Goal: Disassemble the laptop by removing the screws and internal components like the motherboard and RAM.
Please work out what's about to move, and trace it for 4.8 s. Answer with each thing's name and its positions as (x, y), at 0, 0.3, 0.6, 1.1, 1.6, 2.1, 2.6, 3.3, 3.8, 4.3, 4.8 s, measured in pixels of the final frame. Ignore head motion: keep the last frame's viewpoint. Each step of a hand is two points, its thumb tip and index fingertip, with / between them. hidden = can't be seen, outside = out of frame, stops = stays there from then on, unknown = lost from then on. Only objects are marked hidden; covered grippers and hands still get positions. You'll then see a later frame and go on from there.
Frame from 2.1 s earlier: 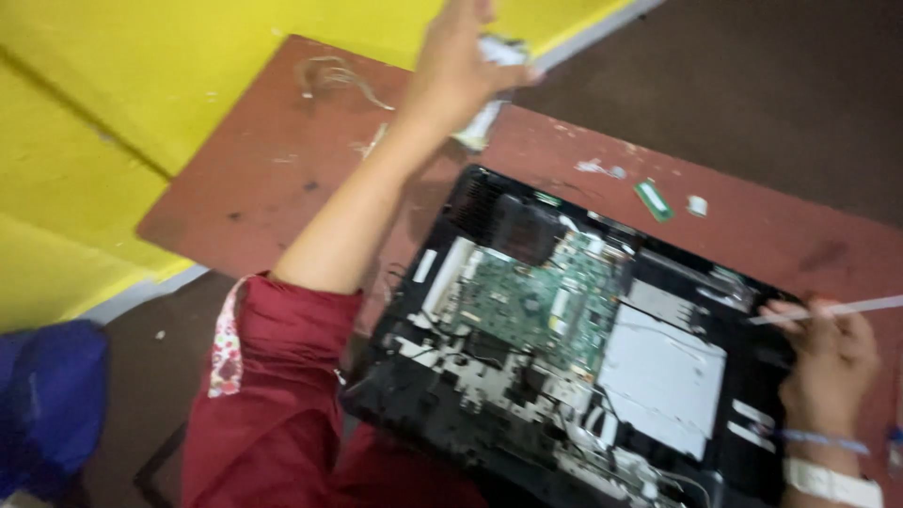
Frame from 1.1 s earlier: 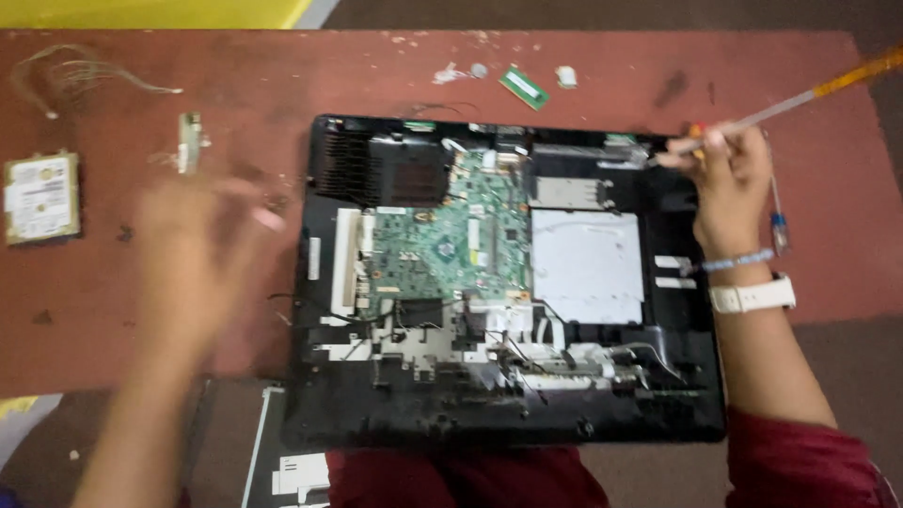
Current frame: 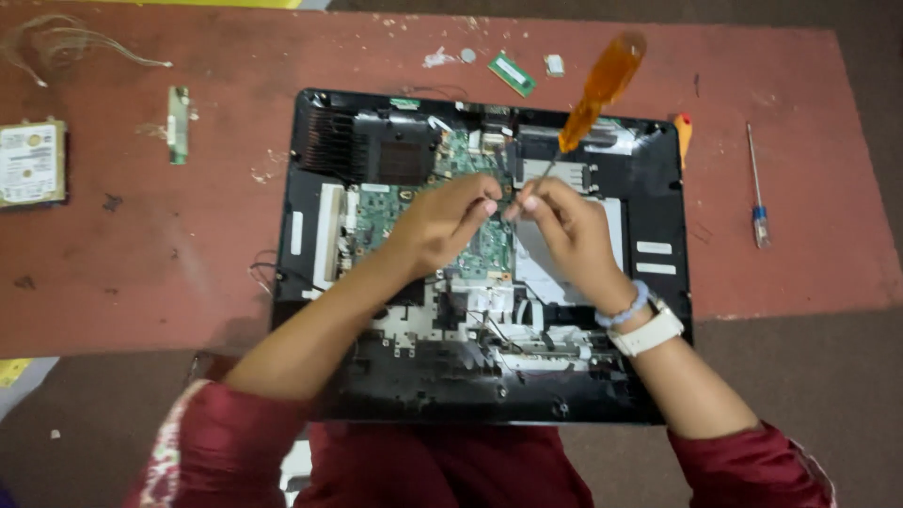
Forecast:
long screwdriver with translucent amber handle: (571, 138) (586, 144) (594, 126) (597, 134) (595, 145) (590, 146) (563, 147) (578, 145) (555, 173) stops
left hand: (490, 204)/(496, 201) (487, 218)/(494, 211) (485, 216)/(491, 209) (485, 211)/(492, 208) (483, 211)/(491, 208) (489, 207)/(496, 201) (595, 151)/(615, 106) (558, 161)/(587, 94) (550, 176)/(541, 176) (542, 188)/(535, 183) (537, 185)/(534, 185)
right hand: (522, 198)/(521, 209) (530, 190)/(522, 199) (532, 187)/(521, 194) (535, 187)/(525, 192) (534, 188)/(522, 194) (529, 191)/(517, 198) (527, 212)/(521, 228) (533, 205)/(523, 222) (518, 204)/(513, 204) (525, 216)/(525, 207) (518, 224)/(514, 209)

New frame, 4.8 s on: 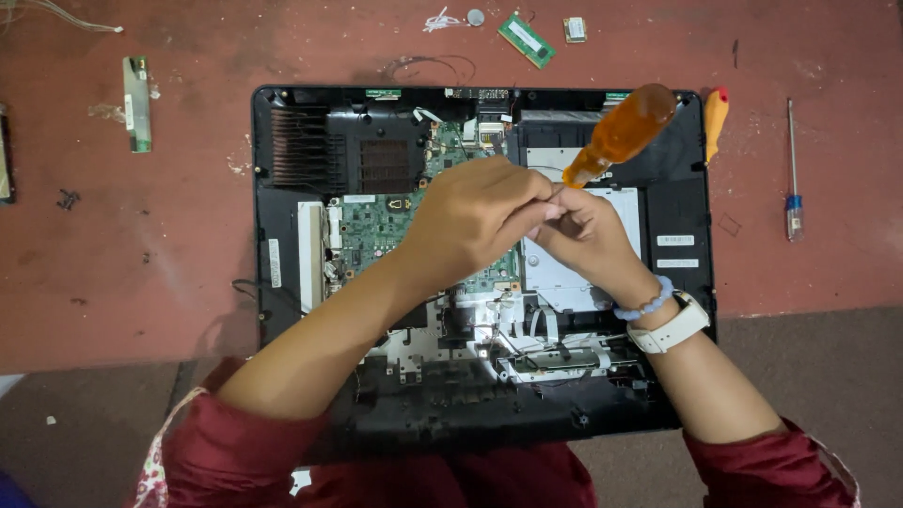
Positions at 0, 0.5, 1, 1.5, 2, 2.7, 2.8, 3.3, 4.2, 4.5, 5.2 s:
long screwdriver with translucent amber handle: (576, 175) (558, 182) (511, 141) (450, 104) (474, 110) (415, 78) (403, 71) outside outside (35, 453) (468, 242)
small black bracket: hidden hidden hidden hidden hidden (503, 218) (497, 213) (508, 213) (182, 217) hidden hidden
left hand: (555, 204)/(550, 203) (559, 213)/(537, 212) (528, 190)/(519, 206) (506, 165)/(495, 178) (510, 171)/(499, 185) (485, 134)/(473, 155) (480, 130)/(470, 144) (73, 212)/(172, 191) outside (93, 434)/(129, 439) (474, 209)/(463, 186)
right hand: (527, 231)/(522, 215) (529, 223)/(527, 224) (542, 211)/(531, 189) (541, 216)/(536, 189) (545, 202)/(534, 180) (505, 229)/(505, 201) (504, 224)/(506, 202) (521, 210)/(521, 204) (196, 219)/(187, 207) (349, 224)/(343, 201) (514, 305)/(506, 203)

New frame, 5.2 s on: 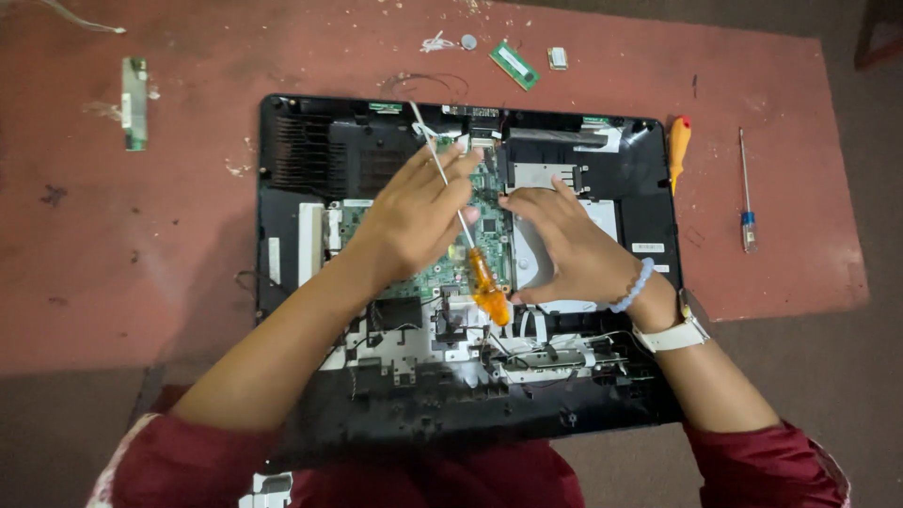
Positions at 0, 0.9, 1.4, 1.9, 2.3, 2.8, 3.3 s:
flat silver optical drive: (567, 255) (611, 246) (639, 244) (637, 254) (646, 251) (682, 247) (711, 294)
left hand: (475, 209)/(464, 189) (474, 220)/(458, 208) stops
right hand: (509, 302)/(502, 206) (579, 283)/(610, 185) (595, 289)/(654, 193) (684, 257)/(685, 258) (698, 265)/(702, 265) (691, 251)/(688, 208) (678, 329)/(708, 259)

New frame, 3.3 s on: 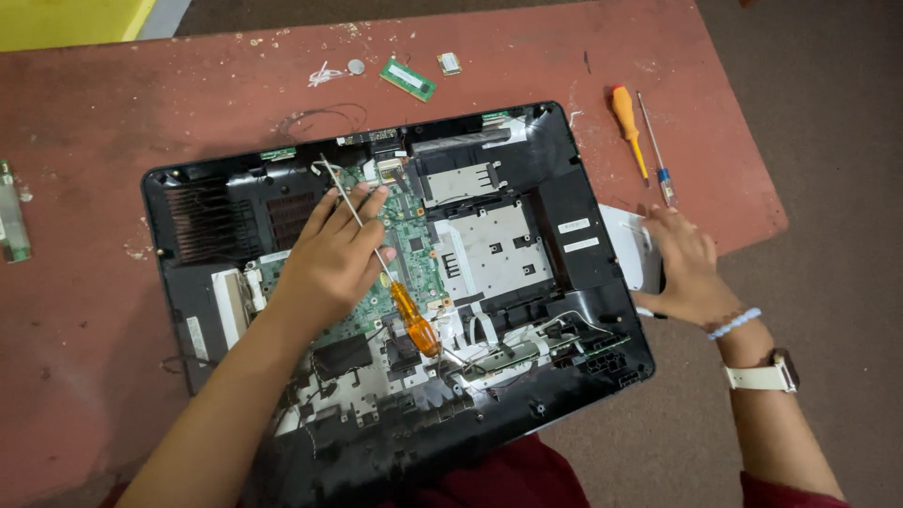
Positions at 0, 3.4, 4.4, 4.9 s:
long screwdriver with translucent amber handle: (391, 278) (135, 483) (237, 177) (248, 175)
flat silver optical drive: (635, 258) (665, 71) stops
silver coin cell battery: (356, 66) (356, 66) (332, 216) (331, 242)
left hand: (396, 249)/(374, 239) (190, 361)/(244, 339) (220, 109)/(267, 129) (247, 111)/(256, 148)

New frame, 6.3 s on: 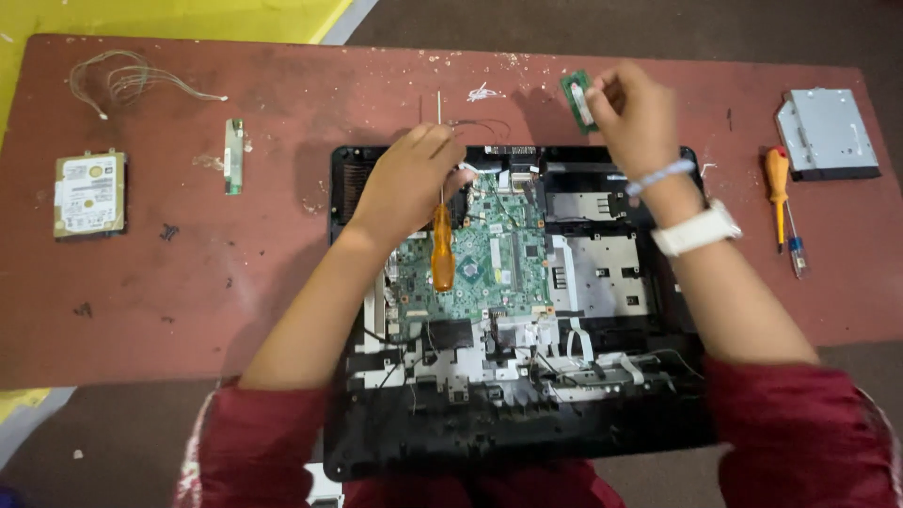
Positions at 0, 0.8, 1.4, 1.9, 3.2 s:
long screwdriver with translucent amber handle: (442, 209) (413, 227) stops
green RAM stick: (580, 102) (424, 188) (498, 255) (502, 258) (483, 234)
left hand: (458, 171)/(453, 158) (413, 192)/(409, 172) (493, 246)/(492, 229) (497, 247)/(498, 231) (487, 247)/(487, 217)
right hand: (588, 97)/(590, 98) (485, 293)/(483, 275) (524, 263)/(525, 252) (523, 255)/(528, 243) (525, 255)/(533, 251)

